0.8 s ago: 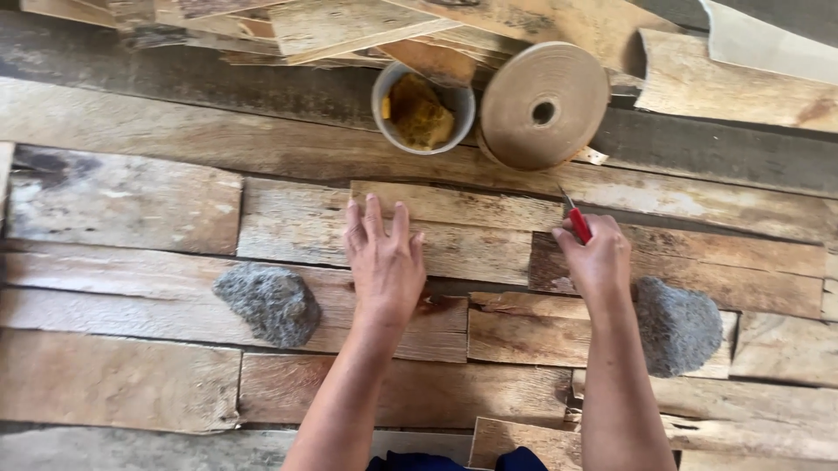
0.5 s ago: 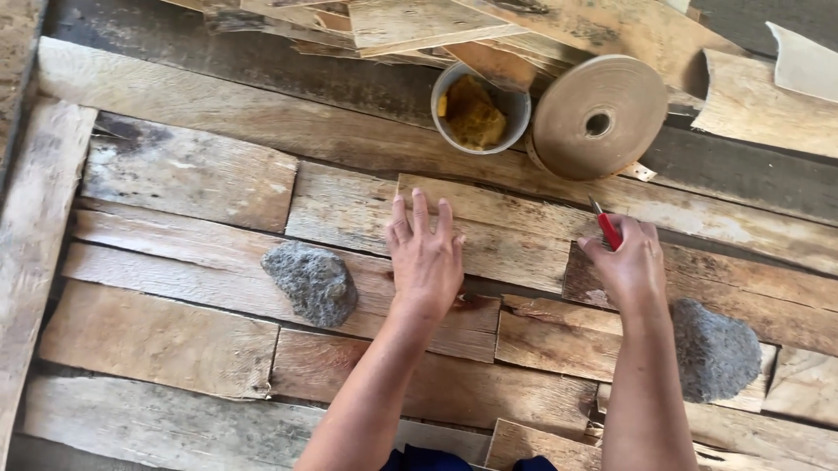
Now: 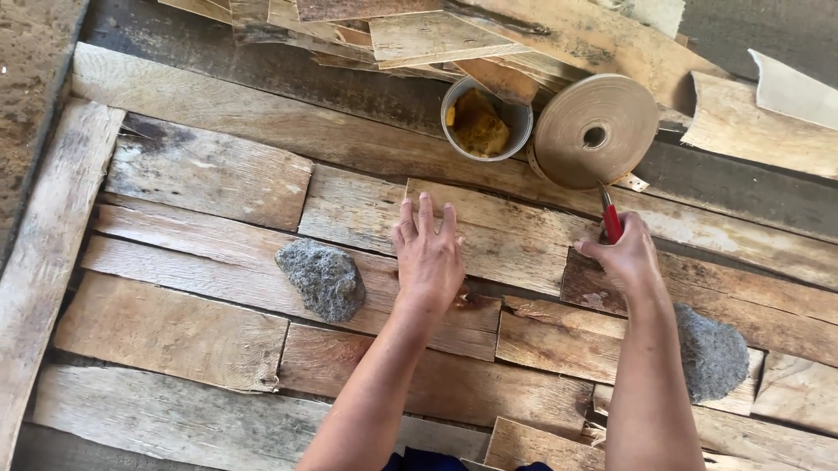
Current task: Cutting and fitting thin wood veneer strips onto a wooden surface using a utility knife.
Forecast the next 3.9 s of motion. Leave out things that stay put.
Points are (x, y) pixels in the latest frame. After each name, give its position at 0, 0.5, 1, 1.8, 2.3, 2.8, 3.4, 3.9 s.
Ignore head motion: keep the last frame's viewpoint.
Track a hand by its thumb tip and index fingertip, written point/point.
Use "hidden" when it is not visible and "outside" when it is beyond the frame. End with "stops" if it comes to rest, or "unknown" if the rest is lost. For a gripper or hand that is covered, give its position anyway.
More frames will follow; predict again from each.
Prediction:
red utility knife: (611, 221) (646, 249) outside outside outside outside outside outside
long pale veneer strip: (504, 215) (519, 218) (516, 406) outside outside outside outside outside
left hand: (456, 240)/(447, 210) (452, 239)/(445, 234) (478, 387)/(483, 391) outside/(472, 465) outside outside outside outside
right hand: (576, 255)/(602, 234) (609, 263)/(622, 245) outside outside outside outside outside outside

